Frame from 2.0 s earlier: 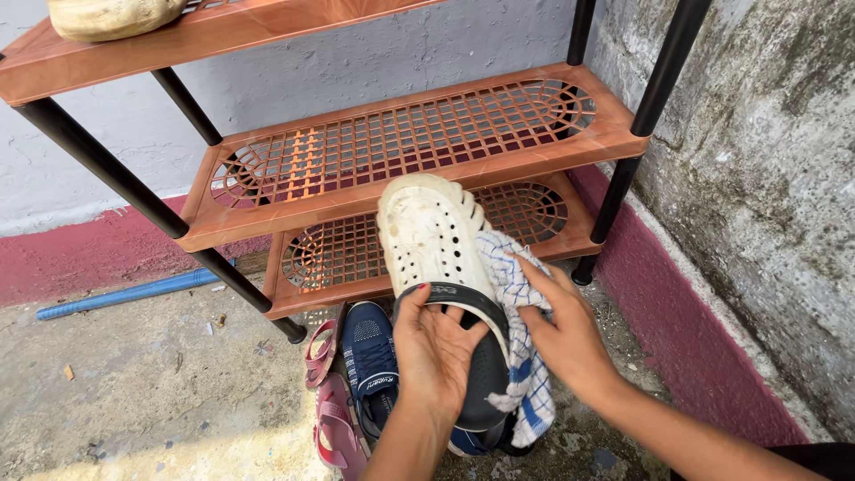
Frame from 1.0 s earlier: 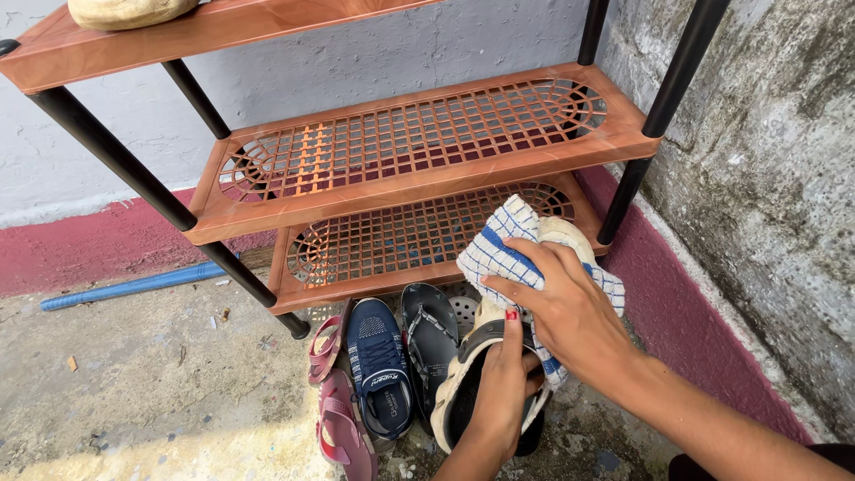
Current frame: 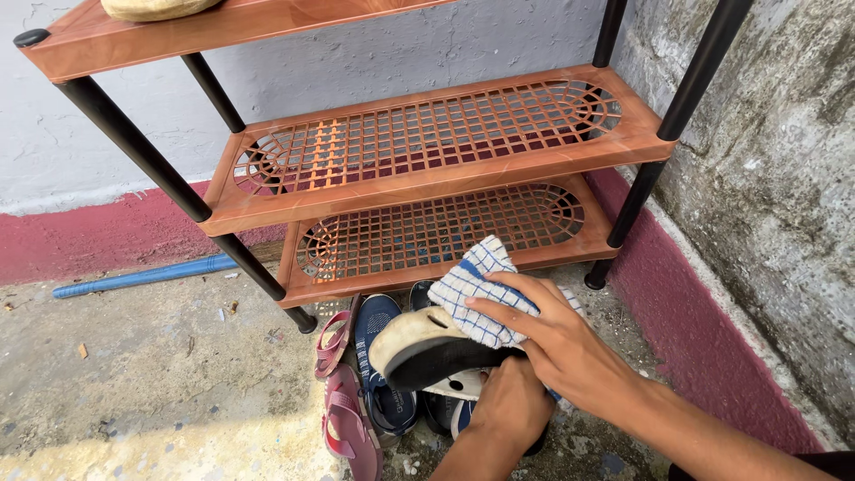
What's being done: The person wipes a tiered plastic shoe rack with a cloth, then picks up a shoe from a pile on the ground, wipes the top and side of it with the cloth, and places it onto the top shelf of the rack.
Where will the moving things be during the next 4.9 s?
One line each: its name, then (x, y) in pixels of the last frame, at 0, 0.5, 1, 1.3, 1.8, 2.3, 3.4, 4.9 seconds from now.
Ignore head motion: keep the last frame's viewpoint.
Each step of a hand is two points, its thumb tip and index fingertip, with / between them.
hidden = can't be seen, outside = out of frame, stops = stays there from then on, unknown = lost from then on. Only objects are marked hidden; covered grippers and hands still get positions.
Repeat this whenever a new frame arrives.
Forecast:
cream clog with dark strap: (468, 341) (474, 328) (443, 305) (428, 293) (464, 314) (462, 307) (473, 306) (504, 313)
blue and white checked cloth: (489, 291) (487, 279) (501, 282) (532, 271) (498, 280) (552, 252) (551, 230) (566, 248)
left hand: (543, 399)/(537, 385) (522, 406)/(530, 388) (507, 362)/(499, 364) (490, 339)/(481, 342) (490, 302)/(503, 312) (522, 327)/(513, 325) (510, 323)/(516, 307) (504, 308)/(501, 298)
right hand: (532, 335)/(471, 307) (532, 321)/(474, 304) (560, 325)/(488, 287) (587, 313)/(516, 269) (543, 333)/(481, 287) (580, 286)/(533, 234) (585, 288)/(529, 235) (577, 278)/(547, 221)

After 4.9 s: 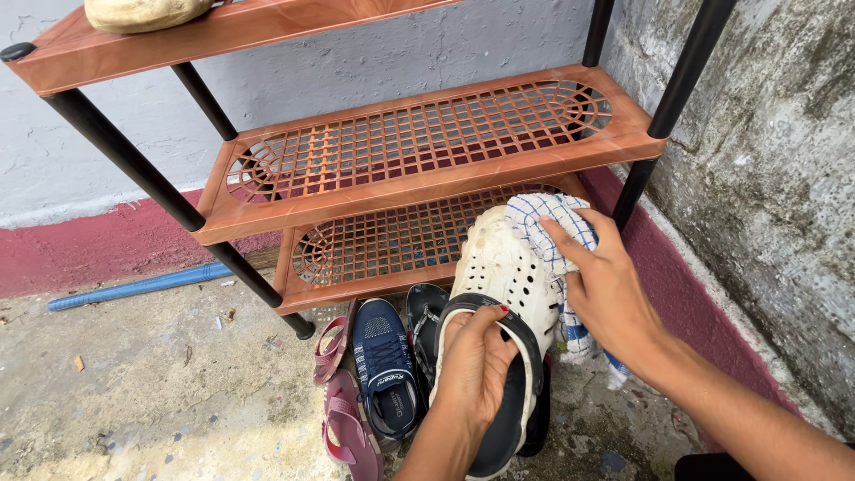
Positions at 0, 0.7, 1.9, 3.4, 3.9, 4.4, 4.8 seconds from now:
cream clog with dark strap: (501, 314) (466, 306) (505, 310) (440, 305) (478, 306) (490, 322) (459, 321)
blue and white checked cloth: (561, 247) (533, 298) (566, 259) (505, 300) (541, 266) (537, 241) (499, 302)
left hand: (501, 309)/(498, 299) (466, 296)/(470, 273) (498, 299)/(502, 276) (428, 291)/(432, 270) (470, 295)/(476, 275) (503, 325)/(500, 304) (471, 313)/(477, 295)
right hand: (573, 277)/(541, 221) (541, 300)/(513, 247) (566, 261)/(558, 205) (514, 327)/(491, 267) (552, 289)/(533, 232) (552, 274)/(523, 220) (514, 340)/(477, 297)

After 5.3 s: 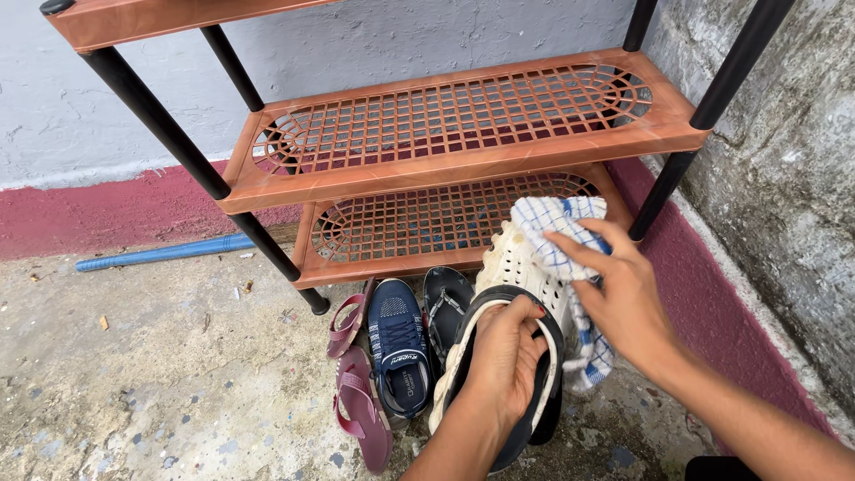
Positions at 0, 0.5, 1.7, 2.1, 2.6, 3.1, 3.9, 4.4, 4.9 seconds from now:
cream clog with dark strap: (508, 307) (493, 302) (474, 290) (470, 274) (456, 260) (461, 258) (479, 297) (465, 267) (463, 258)
blue and white checked cloth: (564, 247) (558, 238) (529, 247) (554, 209) (522, 224) (522, 228) (523, 240) (547, 212) (577, 188)
left hand: (538, 309)/(543, 296) (527, 315)/(529, 293) (546, 324)/(539, 312) (522, 294)/(519, 287) (503, 285)/(508, 286) (502, 281)/(511, 269) (545, 328)/(538, 315) (524, 291)/(521, 277) (504, 286)/(511, 252)
right hand: (574, 284)/(546, 234) (579, 280)/(538, 227) (570, 295)/(516, 258) (599, 265)/(544, 222) (562, 278)/(506, 240) (559, 292)/(501, 249) (570, 300)/(511, 260) (582, 271)/(528, 220) (614, 245)/(553, 198)

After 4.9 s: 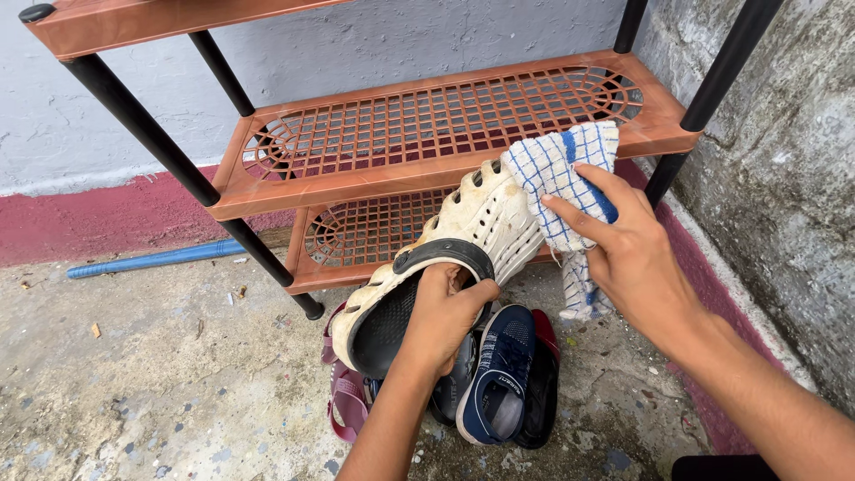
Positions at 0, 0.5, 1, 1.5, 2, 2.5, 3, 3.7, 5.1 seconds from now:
cream clog with dark strap: (454, 261) (472, 285) (481, 324) (473, 313) (465, 295) (466, 327) (451, 291) (458, 296) (462, 293)
blue and white checked cloth: (566, 190) (560, 199) (508, 262) (535, 248) (571, 244) (477, 290) (563, 232) (523, 236) (518, 300)
left hand: (495, 288)/(502, 254) (527, 312)/(529, 273) (552, 351)/(550, 338) (542, 342)/(536, 327) (522, 339)/(520, 317) (536, 361)/(534, 326) (506, 335)/(511, 317) (512, 320)/(511, 290) (479, 288)/(475, 266)
right hand: (604, 246)/(542, 200) (597, 255)/(540, 211) (565, 316)/(501, 292) (587, 288)/(524, 243) (615, 275)/(551, 224) (533, 333)/(458, 317) (614, 275)/(543, 226) (560, 292)/(495, 249) (531, 330)/(508, 261)

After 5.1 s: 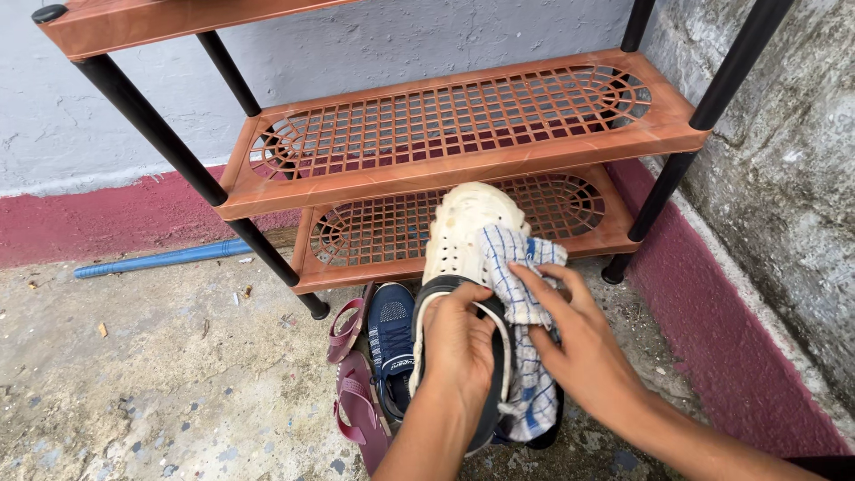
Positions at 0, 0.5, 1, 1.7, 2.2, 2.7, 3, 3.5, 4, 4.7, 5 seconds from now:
cream clog with dark strap: (468, 294) (514, 301) (437, 280) (494, 297) (477, 295) (475, 308) (478, 307) (484, 319) (493, 314) (484, 298) (476, 299)
blue and white checked cloth: (524, 301) (584, 269) (515, 342) (565, 284) (542, 296) (522, 304) (528, 278) (524, 285) (584, 240) (608, 221) (512, 259)
left hand: (485, 289)/(480, 267) (523, 301)/(523, 283) (435, 272)/(432, 252) (505, 302)/(500, 282) (489, 303)/(487, 278) (470, 287)/(493, 280) (465, 288)/(493, 279) (521, 308)/(533, 299) (564, 338)/(556, 349) (551, 332)/(541, 326) (545, 334)/(541, 300)
right hand: (537, 331)/(514, 262) (591, 253)/(591, 198) (525, 357)/(512, 277) (574, 281)/(581, 222) (548, 297)/(551, 224) (545, 344)/(509, 276) (544, 321)/(496, 259) (550, 332)/(506, 281) (609, 279)/(566, 223) (643, 261)/(602, 193) (547, 305)/(488, 287)

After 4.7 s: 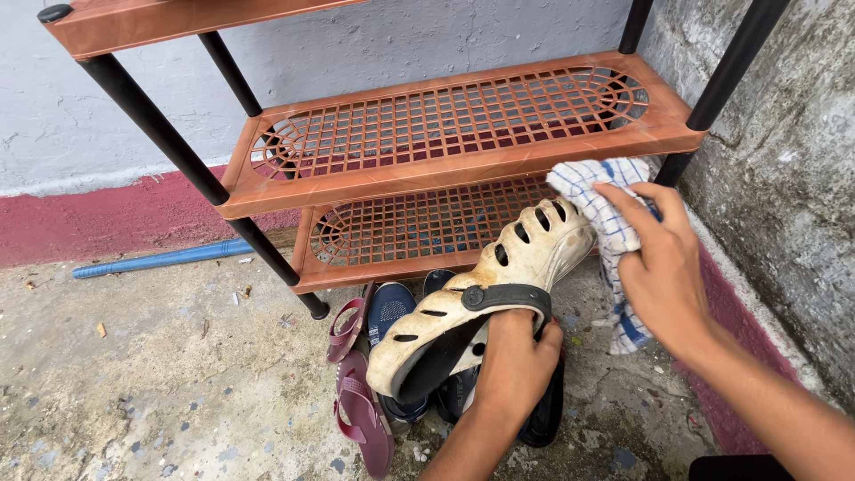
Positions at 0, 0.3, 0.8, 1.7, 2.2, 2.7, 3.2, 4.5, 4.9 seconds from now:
cream clog with dark strap: (484, 294) (476, 294) (477, 294) (491, 292) (498, 297) (446, 278) (503, 314) (438, 278) (471, 283)
blue and white checked cloth: (608, 216) (512, 254) (552, 224) (530, 254) (568, 251) (520, 343) (561, 250) (521, 333) (518, 296)
left hand: (550, 327)/(541, 322) (545, 329)/(541, 296) (542, 312)/(533, 322) (515, 297)/(515, 270) (517, 302)/(519, 277) (446, 276)/(445, 255) (530, 321)/(528, 300) (440, 267)/(446, 250) (476, 279)/(490, 264)
right hand: (642, 256)/(602, 189) (546, 301)/(488, 282) (608, 271)/(542, 229) (575, 312)/(504, 270) (570, 269)/(565, 197) (528, 356)/(507, 282) (575, 272)/(546, 212) (545, 344)/(493, 299) (551, 326)/(503, 276)

